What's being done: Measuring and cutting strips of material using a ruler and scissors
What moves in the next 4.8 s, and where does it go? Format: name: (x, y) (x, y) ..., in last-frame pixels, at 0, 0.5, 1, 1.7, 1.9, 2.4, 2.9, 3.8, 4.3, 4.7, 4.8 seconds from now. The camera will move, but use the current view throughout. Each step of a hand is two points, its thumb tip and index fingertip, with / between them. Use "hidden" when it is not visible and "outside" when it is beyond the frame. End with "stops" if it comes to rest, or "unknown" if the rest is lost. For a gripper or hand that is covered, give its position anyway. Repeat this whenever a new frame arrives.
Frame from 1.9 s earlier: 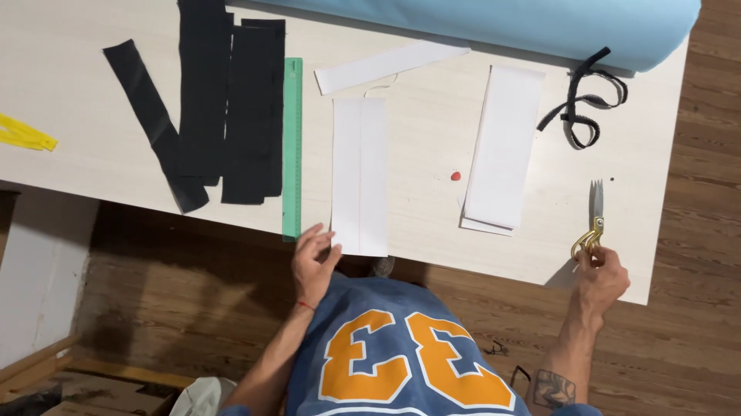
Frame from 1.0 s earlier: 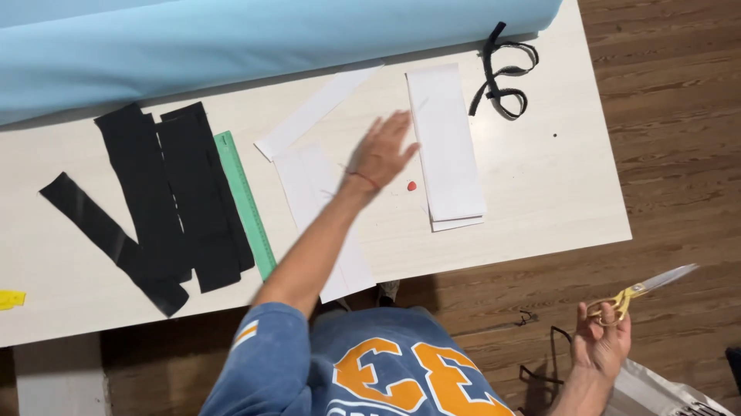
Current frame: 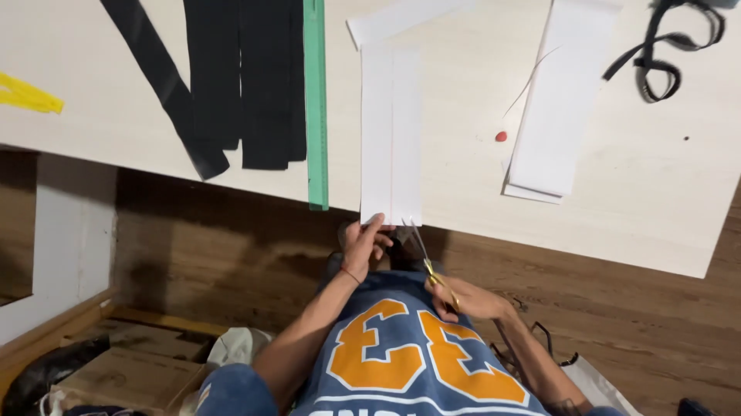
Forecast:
gold-handled scissors: (427, 263) (402, 257) (399, 253) (398, 251) (397, 251) (394, 247) (393, 241) (398, 233) (401, 226) (403, 218) (405, 215)
white strip with red line: (391, 135) (394, 135) (392, 134) (392, 134) (393, 135) (390, 138) (393, 143) (400, 145) (408, 148) stops
left hand: (384, 216)/(384, 220) (398, 220)/(394, 227) (394, 219)/(392, 225) (394, 220)/(391, 226) (393, 223)/(390, 229) (390, 225)/(387, 234) (386, 228)/(382, 238) (387, 230)/(383, 244) stops
right hand: (433, 283)/(437, 308) (394, 275)/(390, 288) (391, 270)/(391, 282) (388, 273)/(389, 285) (387, 268)/(387, 283) (382, 263)/(384, 278) (385, 256)/(386, 271) (387, 247)/(385, 260) (390, 238)/(385, 250) (394, 229)/(389, 247) (397, 226)/(389, 246)

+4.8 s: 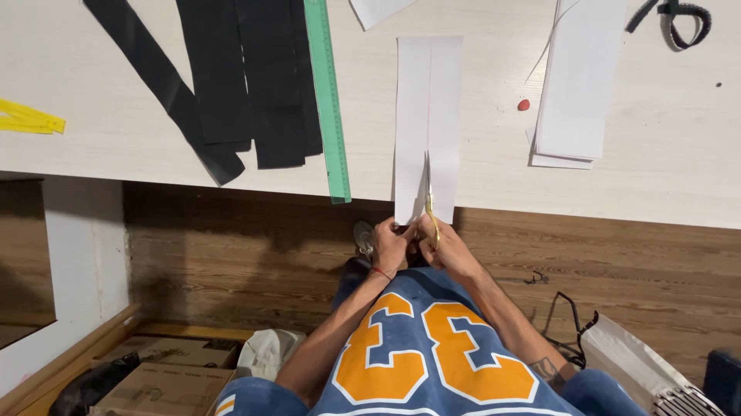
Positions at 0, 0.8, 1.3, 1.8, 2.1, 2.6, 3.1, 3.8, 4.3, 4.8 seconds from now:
gold-handled scissors: (430, 201) (433, 182) (435, 173) (432, 171) (431, 168) (433, 154) (433, 155) (435, 145) (437, 129) (439, 116)
left hand: (414, 223)/(410, 233) (424, 219)/(420, 229) (423, 222)/(409, 219) (432, 224)/(435, 190) (428, 228)/(434, 194) (424, 231)/(422, 203) (430, 233)/(413, 210) (430, 232)/(427, 192) (430, 233)/(426, 191) (438, 236)/(430, 193)
right hand: (424, 213)/(416, 234) (427, 192)/(424, 214) (431, 183)/(430, 206) (426, 180)/(417, 202) (422, 177)/(415, 201) (426, 163)/(419, 186) (427, 164)/(422, 188) (426, 153)/(422, 175) (426, 136)/(425, 159) (426, 122)/(424, 147)

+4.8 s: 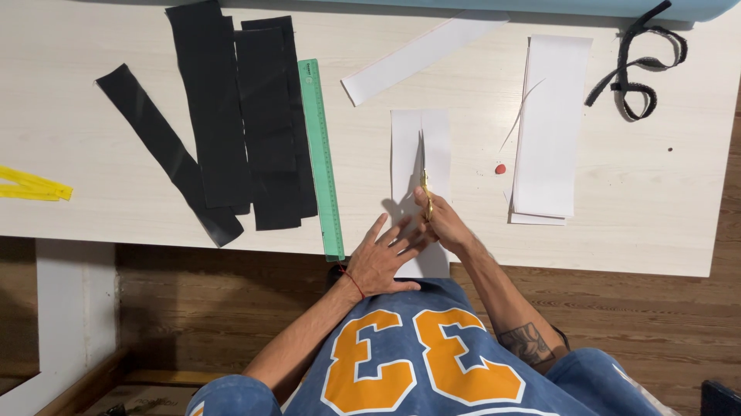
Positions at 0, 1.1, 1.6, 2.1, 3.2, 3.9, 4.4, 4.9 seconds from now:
gold-handled scissors: (425, 178) (429, 142) (500, 141) (532, 249) (493, 223) (484, 216) stops
white strip with red line: (420, 193) (420, 193) (396, 184) (382, 160) (382, 160) (382, 160) (374, 171) (385, 164)
narrow white strip: hidden hidden (435, 194) (435, 194) (426, 183) (405, 181) (381, 171) (390, 160)
left hand: (427, 293)/(419, 250) (421, 290)/(430, 242) (415, 278)/(418, 224) (424, 298)/(410, 298) (407, 252)/(408, 249) (392, 252)/(390, 257) (373, 245)/(358, 257) (396, 140)/(368, 83)
right hand: (414, 185)/(412, 204) (421, 146)/(421, 171) (524, 157)/(487, 173) (569, 269)/(515, 270) (491, 257)/(503, 246) (418, 118)/(425, 87) (384, 104)/(385, 91) (411, 93)/(415, 82)

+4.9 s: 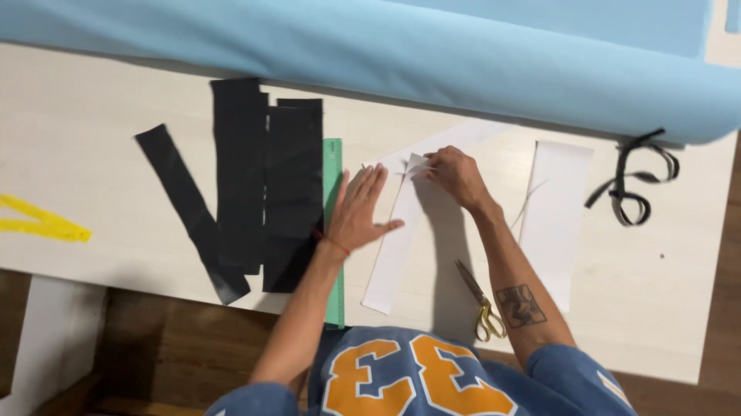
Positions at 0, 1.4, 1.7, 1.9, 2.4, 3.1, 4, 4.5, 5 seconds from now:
narrow white strip: (398, 236) (441, 190) (427, 190) (401, 195) (377, 180) (369, 194) stops
narrow white strip: (434, 146) (441, 189) (428, 190) (402, 195) (379, 181) hidden hidden hidden hidden
wide white strip: (555, 220) (555, 220) (555, 220) (555, 220) (555, 220) (555, 220) (560, 224) (441, 211) (413, 192)
thin white scrap: (527, 201) (527, 201) (527, 201) (527, 201) (527, 201) hidden (422, 208) (378, 258) (331, 311)
left hand: (406, 223)/(386, 168) (380, 220)/(388, 182) (372, 218)/(376, 201) (368, 246)/(364, 229) (378, 261)/(384, 240) (525, 268)/(545, 241) (403, 214)/(410, 213) (374, 296)/(375, 285) (503, 327)/(507, 298)
right hand: (424, 176)/(429, 167) (509, 205)/(497, 163) (507, 187)/(490, 166) (461, 152)/(449, 145) (459, 193)/(457, 179) (611, 289)/(618, 280) (580, 284)/(573, 277) (446, 279)/(447, 274) (543, 288)/(566, 293)

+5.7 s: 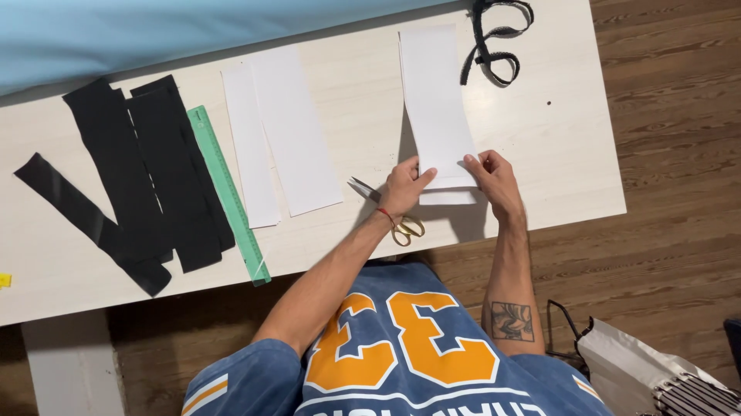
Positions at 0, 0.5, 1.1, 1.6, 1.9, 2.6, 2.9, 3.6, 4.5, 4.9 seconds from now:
gold-handled scissors: (387, 207) (387, 207) (387, 207) (406, 169) (413, 165) (413, 165) (413, 165) (410, 164) (486, 130) (486, 130)
green ruler: (229, 195) (229, 195) (229, 195) (229, 195) (229, 195) (225, 195) (225, 203) (337, 232) (386, 198) (389, 195)
wide white strip: (295, 131) (295, 131) (291, 132) (314, 139) stops
thin white scrap: (259, 268) (259, 268) (259, 268) (259, 268) (276, 244) (265, 257) hidden hidden (483, 88) (483, 88)
left hand: (436, 171)/(431, 161) (435, 201)/(440, 174) (335, 199)/(330, 179) (323, 250)/(316, 228) (266, 261)/(258, 255) (266, 306)/(243, 250) (241, 277)/(252, 260) (421, 212)/(442, 189) (421, 218)/(421, 217) (314, 190)/(321, 161)
right hand: (463, 157)/(473, 170) (467, 170)/(481, 175) (404, 210)/(419, 193) (401, 175)/(415, 167) (336, 204)/(340, 191) (283, 248)/(285, 248) (329, 227)/(330, 219) (401, 166)/(419, 158) (405, 176)/(400, 161) (349, 221)/(347, 194)

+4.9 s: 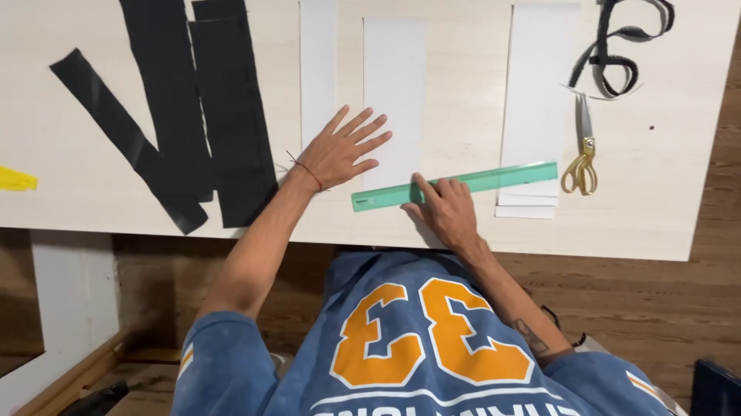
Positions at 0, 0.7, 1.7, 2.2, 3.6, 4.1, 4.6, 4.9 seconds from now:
small red chalk: hidden hidden hidden hidden hidden (457, 168) (396, 180) hidden
left hand: (379, 163)/(393, 133) (377, 160)/(389, 129) (398, 238)/(397, 207) (397, 235)/(395, 206) (396, 237)/(390, 206) (395, 236)/(389, 205) (389, 238)/(387, 207) (388, 237)/(385, 209)
right hand: (408, 203)/(414, 175) (413, 201)/(428, 183) (424, 204)/(437, 183) (422, 204)/(435, 184) (424, 210)/(433, 185) (457, 173)/(453, 157) (392, 185)/(400, 173) (386, 186)/(386, 178)

